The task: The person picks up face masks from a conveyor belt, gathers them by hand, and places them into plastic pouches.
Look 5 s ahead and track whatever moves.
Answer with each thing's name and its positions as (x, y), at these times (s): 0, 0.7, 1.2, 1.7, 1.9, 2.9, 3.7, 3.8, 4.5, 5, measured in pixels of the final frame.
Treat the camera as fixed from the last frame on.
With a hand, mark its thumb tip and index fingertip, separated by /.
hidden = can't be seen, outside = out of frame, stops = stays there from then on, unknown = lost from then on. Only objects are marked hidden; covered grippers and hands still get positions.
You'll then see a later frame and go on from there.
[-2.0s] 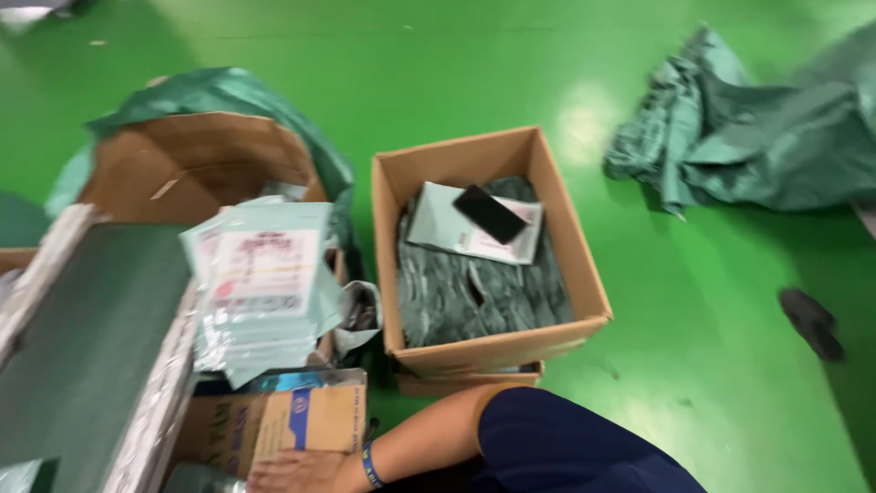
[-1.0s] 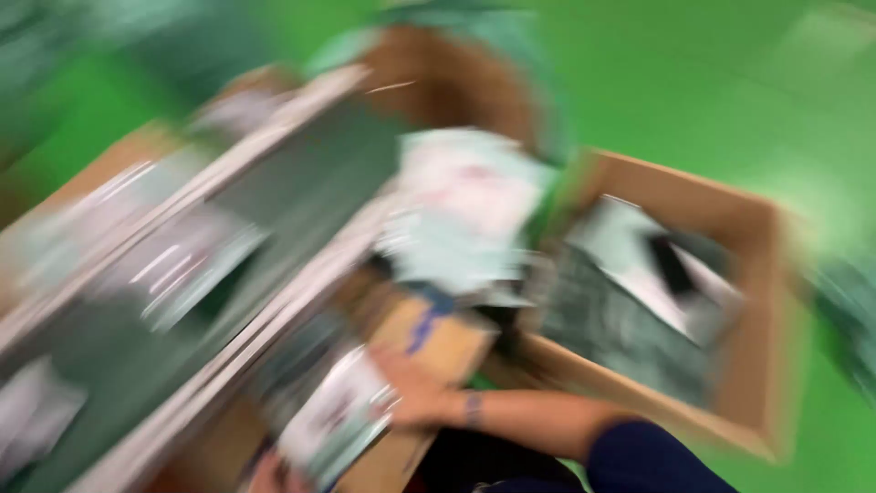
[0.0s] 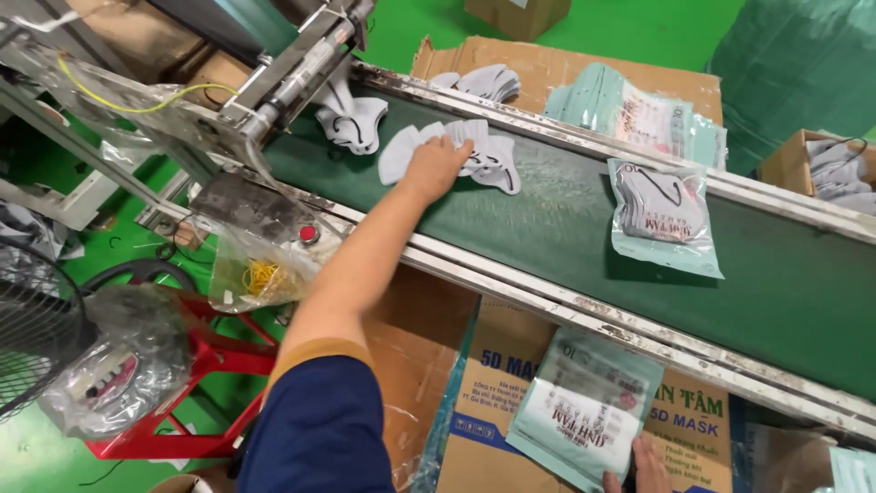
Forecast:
bunch of grey face masks: (452, 155) (538, 429) (525, 478) (501, 482) outside (492, 471) (498, 469) (500, 464) (530, 467) (544, 475)
left hand: (455, 164)/(470, 144) (548, 445)/(529, 392) (514, 404)/(511, 392) outside/(488, 423) outside/(493, 436) (479, 491)/(481, 421) (473, 459)/(479, 420) (483, 481)/(485, 414) outside/(501, 440) outside/(522, 453)
right hand: (609, 468)/(641, 438) (501, 486)/(523, 417) outside/(550, 458) outside/(519, 451) outside/(513, 456) (497, 478)/(508, 441) outside/(523, 440) outside/(508, 441) outside/(514, 463) outside

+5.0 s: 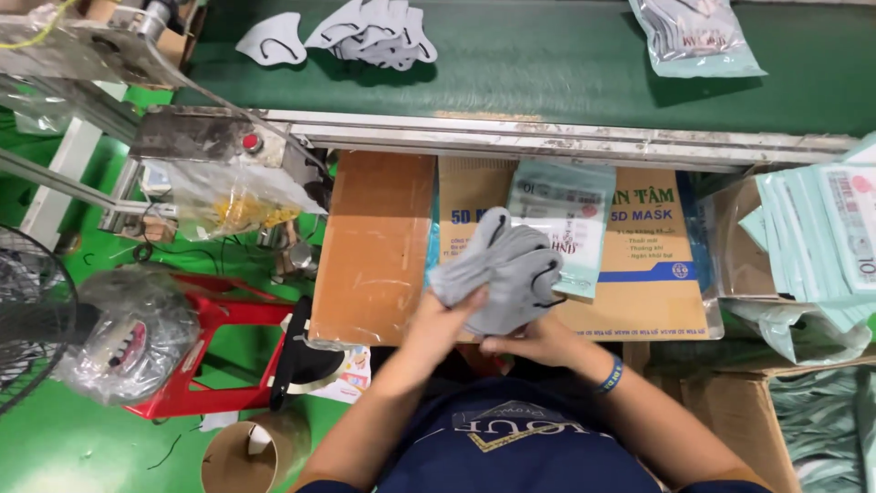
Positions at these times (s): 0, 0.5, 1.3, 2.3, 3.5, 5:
bunch of grey face masks: (504, 278) (540, 342) (545, 340) (553, 286) (605, 234) (818, 64)
mint green printed plastic pouch: (564, 223) (564, 223) (565, 249) (550, 281) (606, 216) (830, 68)
bunch of grey face masks: (372, 33) (372, 33) (372, 33) (372, 33) (372, 33) (547, 238)
left hand: (483, 302)/(480, 264) (519, 339)/(534, 280) (521, 335)/(538, 311) (533, 310)/(548, 296) (484, 250)/(478, 210) (526, 260)/(520, 233)
right hand: (499, 339)/(502, 329) (558, 295)/(557, 270) (548, 256)/(537, 253) (515, 350)/(501, 306) (651, 235)/(651, 227) (558, 253)/(563, 239)

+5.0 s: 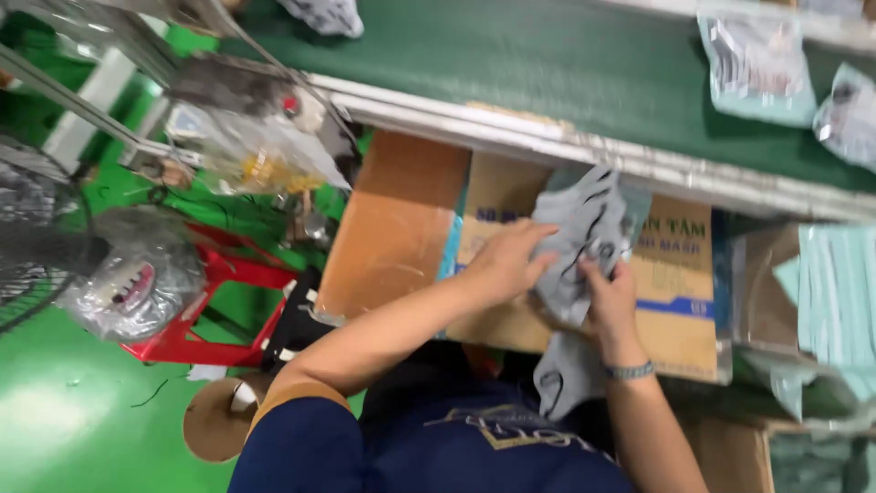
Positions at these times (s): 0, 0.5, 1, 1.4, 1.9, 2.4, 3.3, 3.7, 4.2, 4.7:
bunch of grey face masks: (582, 240) (614, 244) (593, 258) (606, 249) (587, 251) (510, 278) (509, 308) (514, 313) (561, 281) (531, 347)
left hand: (555, 258)/(554, 231) (554, 365)/(561, 346) (531, 255)/(542, 246) (553, 273)/(559, 261) (565, 274)/(543, 221) (495, 314)/(496, 238) (504, 318)/(505, 264) (503, 302)/(510, 265) (540, 315)/(549, 250) (509, 338)/(534, 296)
right hand: (583, 258)/(590, 245) (621, 265)/(622, 254) (614, 270)/(608, 258) (609, 269)/(596, 257) (587, 275)/(593, 257) (510, 324)/(535, 248) (515, 312)/(519, 270) (524, 308)/(520, 277) (533, 310)/(547, 274) (567, 297)/(568, 283)

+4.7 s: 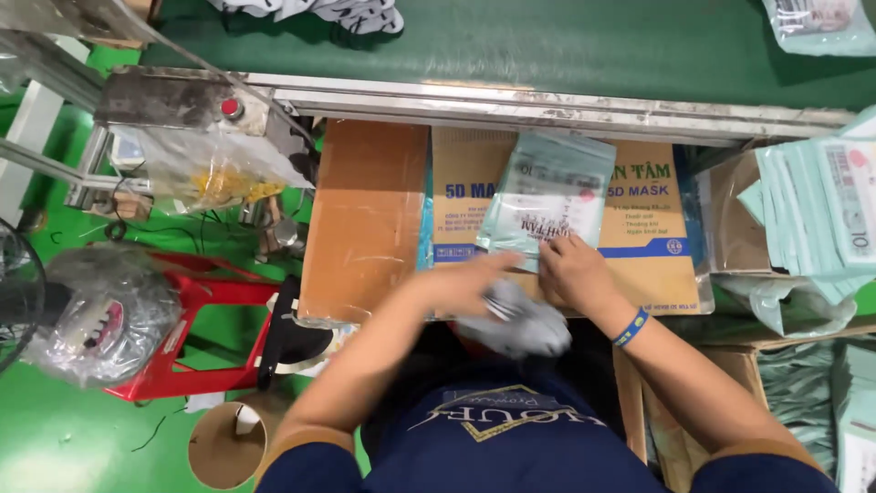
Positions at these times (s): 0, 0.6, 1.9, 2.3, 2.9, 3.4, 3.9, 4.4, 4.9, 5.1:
bunch of grey face masks: (517, 322) (514, 298) hidden hidden (795, 13) stops
mint green printed plastic pouch: (550, 199) (555, 216) (563, 336) (572, 357) (718, 4) stops
bunch of grey face masks: (353, 14) (353, 14) (353, 14) (353, 14) (353, 14) outside (533, 154) (506, 254) (458, 213) (462, 254)
left hand: (495, 317)/(513, 272) (498, 292)/(519, 269) (498, 324)/(508, 309) (506, 336)/(514, 327) (427, 113)/(393, 44) outside (513, 181)/(500, 152) (490, 274)/(497, 244) (454, 250)/(456, 220) (459, 294)/(452, 218)
right hand: (547, 268)/(545, 254) (565, 252)/(549, 247) (563, 333)/(563, 323) (581, 347)/(573, 326) (667, 195)/(683, 179) (586, 202)/(583, 200) (513, 210)/(520, 187) (520, 254)/(512, 236) (507, 257)/(500, 213) (468, 287)/(479, 215)

